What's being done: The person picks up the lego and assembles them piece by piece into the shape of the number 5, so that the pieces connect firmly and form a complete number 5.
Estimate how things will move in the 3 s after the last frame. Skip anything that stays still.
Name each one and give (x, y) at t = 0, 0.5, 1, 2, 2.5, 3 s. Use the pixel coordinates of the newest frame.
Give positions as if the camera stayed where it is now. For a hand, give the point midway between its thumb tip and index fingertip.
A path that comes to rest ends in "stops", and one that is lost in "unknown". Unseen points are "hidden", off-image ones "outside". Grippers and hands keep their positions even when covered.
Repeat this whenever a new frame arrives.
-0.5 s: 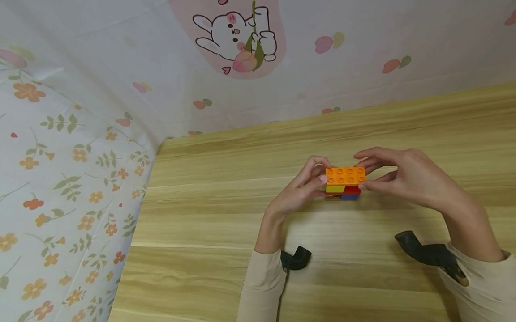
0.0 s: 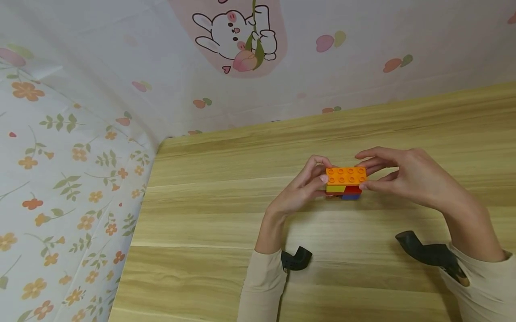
orange 2x4 lego brick: (346, 176) (346, 176) (346, 177) (346, 177) (344, 173) (342, 152)
yellow, red and blue lego stack: (343, 191) (343, 191) (343, 191) (343, 191) (341, 190) (341, 179)
left hand: (333, 172) (333, 172) (332, 170) (328, 202) (332, 191) (332, 177)
right hand: (364, 174) (363, 170) (360, 168) (365, 208) (366, 196) (361, 177)

